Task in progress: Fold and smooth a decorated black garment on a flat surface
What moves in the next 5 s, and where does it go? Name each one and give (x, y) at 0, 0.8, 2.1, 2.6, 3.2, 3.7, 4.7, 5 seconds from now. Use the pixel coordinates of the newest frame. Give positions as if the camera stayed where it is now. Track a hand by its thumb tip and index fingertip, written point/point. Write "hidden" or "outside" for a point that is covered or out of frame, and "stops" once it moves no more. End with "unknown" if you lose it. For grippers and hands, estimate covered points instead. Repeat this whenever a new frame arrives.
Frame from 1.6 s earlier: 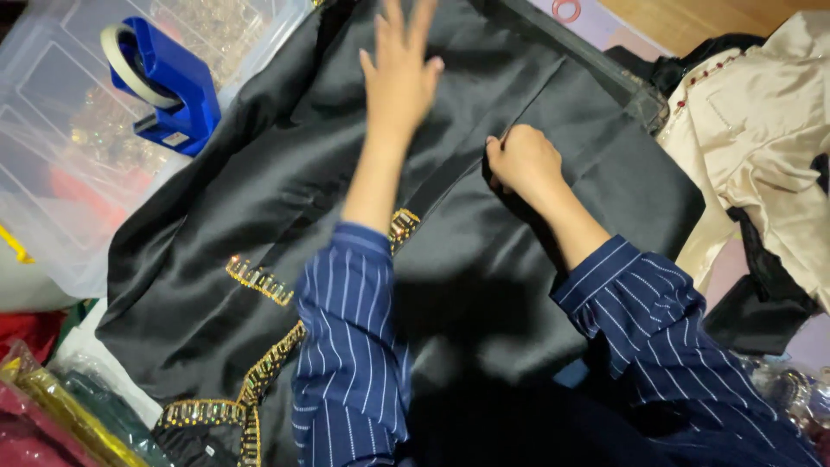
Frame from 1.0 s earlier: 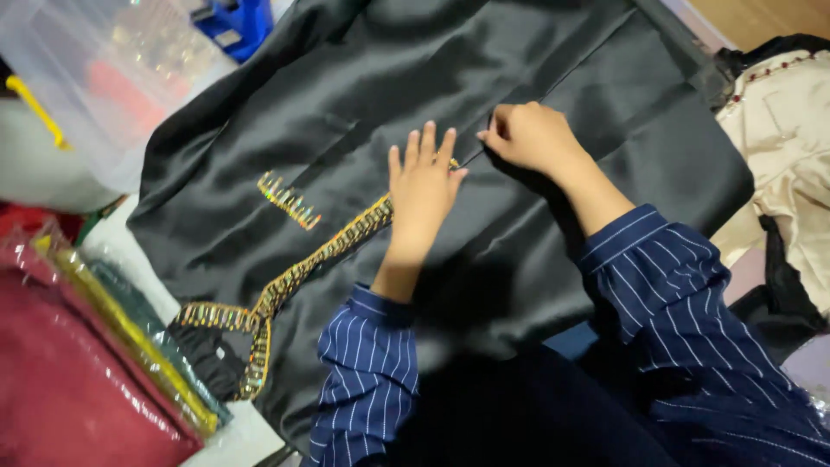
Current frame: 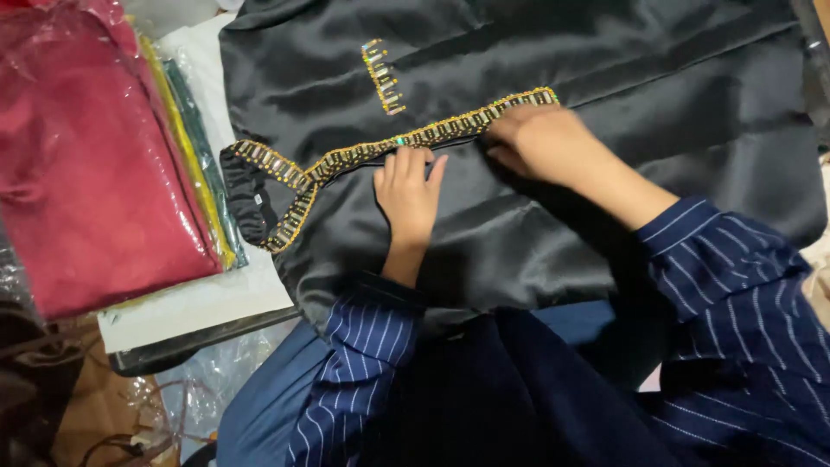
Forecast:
left hand: (441, 157)/(428, 161) (401, 170)/(391, 153) (461, 122)/(459, 120) (456, 127)/(461, 123) (462, 137)/(458, 134) (464, 133)/(462, 134) (460, 137)/(457, 129) (461, 135)/(458, 127)
right hand: (500, 152)/(497, 134) (479, 131)/(478, 123) (477, 151)/(476, 148) (472, 144)/(471, 141) (472, 147)/(469, 146) (470, 146)/(469, 145) (470, 141)/(467, 143) (474, 148)/(475, 142)

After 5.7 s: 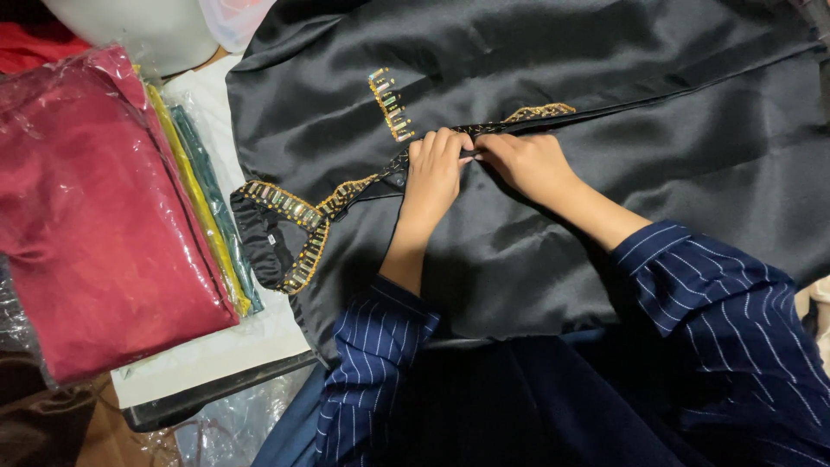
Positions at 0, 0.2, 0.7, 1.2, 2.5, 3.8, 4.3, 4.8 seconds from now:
left hand: (473, 156)/(469, 148) (474, 155)/(469, 149) (475, 151)/(471, 151) (475, 154)/(475, 147) (477, 147)/(475, 144) (495, 137)/(490, 137) (511, 139)/(507, 134) (522, 144)/(530, 122)
right hand: (487, 153)/(483, 142) (486, 151)/(480, 141) (488, 148)/(483, 142) (486, 152)/(483, 145) (495, 161)/(492, 152) (531, 166)/(529, 143) (556, 158)/(559, 143) (569, 135)/(564, 114)

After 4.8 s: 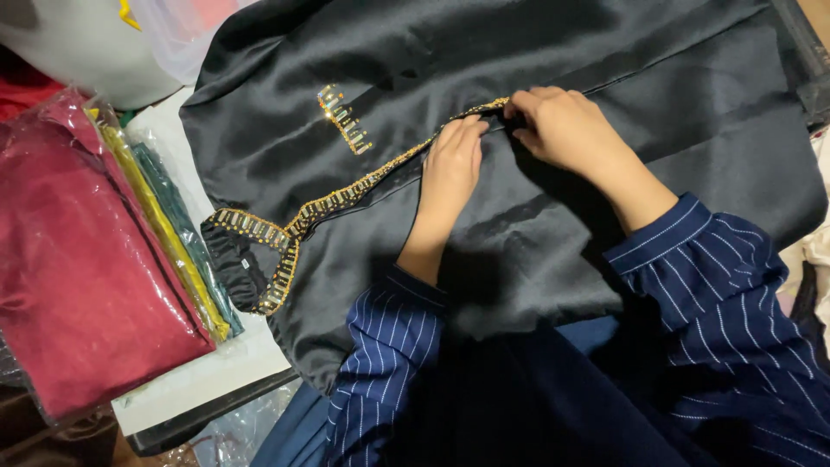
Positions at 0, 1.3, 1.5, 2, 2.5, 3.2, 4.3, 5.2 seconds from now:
left hand: (479, 147)/(484, 125) (495, 120)/(498, 108) (497, 111)/(498, 105) (498, 119)/(494, 115) (492, 125)/(493, 116) (483, 117)/(491, 111) (496, 128)/(491, 117) (484, 131)/(486, 112)
right hand: (524, 133)/(515, 113) (525, 122)/(538, 120) (518, 134)/(519, 123) (508, 139)/(509, 129) (506, 135)/(509, 135) (506, 130)/(502, 135) (516, 131)/(522, 124) (513, 118)/(508, 110)

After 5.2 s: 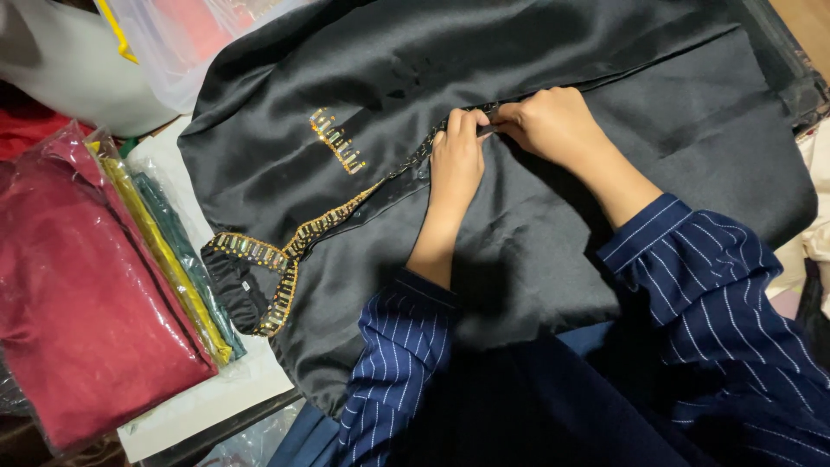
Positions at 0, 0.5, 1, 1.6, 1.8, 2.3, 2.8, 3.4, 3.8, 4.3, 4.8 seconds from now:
left hand: (479, 138)/(481, 120) (482, 138)/(480, 125) (491, 140)/(487, 121) (495, 139)/(490, 125) (493, 137)/(489, 124) (495, 137)/(493, 125) (491, 131)/(493, 125) (490, 136)/(490, 125) (487, 141)/(488, 138) (485, 148)/(491, 135) (487, 141)/(487, 123)
right hand: (507, 125)/(502, 117) (506, 124)/(508, 122) (509, 125)/(507, 117) (506, 134)/(511, 122) (504, 130)/(511, 121) (514, 133)/(513, 120) (512, 124)/(514, 117) (510, 129)/(512, 124) (509, 127)/(514, 132) (528, 149)/(505, 139) (563, 122)/(551, 107)

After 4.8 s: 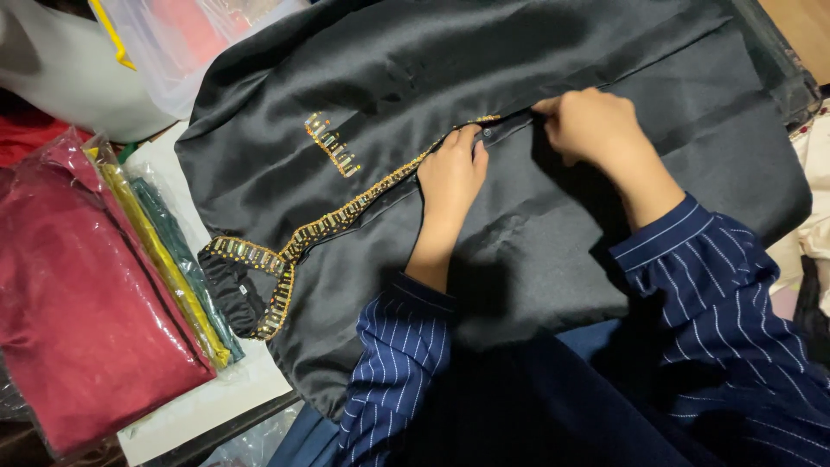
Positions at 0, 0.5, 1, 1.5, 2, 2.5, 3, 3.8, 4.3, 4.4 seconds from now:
black satin shirt with gold beaded trim: (477, 135) (474, 133) (474, 134) (476, 137) (478, 137) (470, 135) (467, 142) (450, 150) (441, 156) (441, 154)
left hand: (479, 147)/(479, 130) (475, 142)/(472, 123) (546, 126)/(553, 89) (560, 103)/(567, 84) (564, 104)/(567, 84) (507, 126)/(501, 78) (512, 146)/(503, 105) (537, 132)/(538, 96) (537, 142)/(535, 94) (538, 140)/(535, 93)
right hand: (553, 127)/(541, 114) (579, 106)/(568, 64) (600, 104)/(591, 73) (673, 68)/(673, 26) (649, 20)/(661, 43) (636, 40)/(675, 44) (526, 155)/(512, 107) (540, 122)/(535, 89) (555, 121)/(559, 88) (567, 113)/(576, 74)

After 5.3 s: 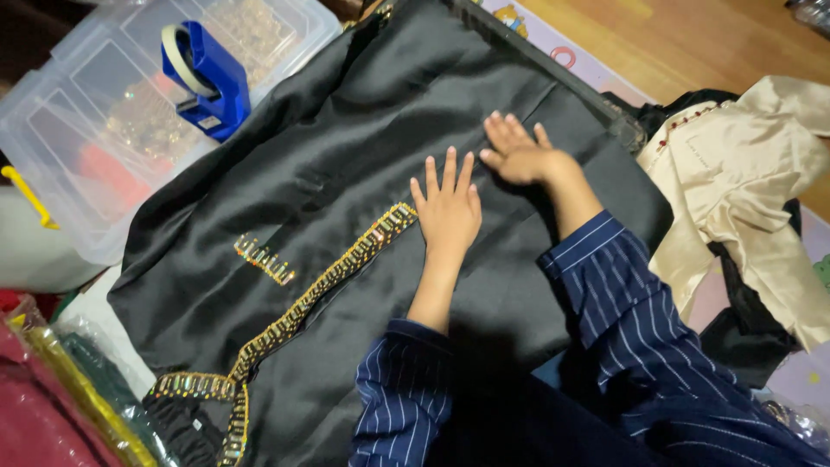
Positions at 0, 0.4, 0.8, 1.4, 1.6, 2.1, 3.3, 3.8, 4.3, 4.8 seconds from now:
black satin shirt with gold beaded trim: (389, 223) (393, 221) (396, 214) (397, 226) (393, 237) (384, 249) (379, 265) (383, 255) (381, 259) (370, 272)
left hand: (472, 189)/(470, 155) (472, 188)/(461, 158) (468, 196)/(449, 165) (434, 259)/(396, 230) (416, 269)/(390, 244) (369, 311)/(321, 305) (294, 367)/(287, 358) (248, 366)/(221, 389) (234, 371)/(220, 376) (227, 407)/(202, 401)
right hand: (485, 151)/(493, 122) (524, 101)/(552, 71) (452, 168)/(446, 138) (441, 195)/(423, 150) (395, 269)/(368, 246) (389, 277)/(367, 244) (299, 369)/(265, 356) (312, 365)/(270, 359) (298, 378)/(254, 366) (292, 379)/(258, 363)

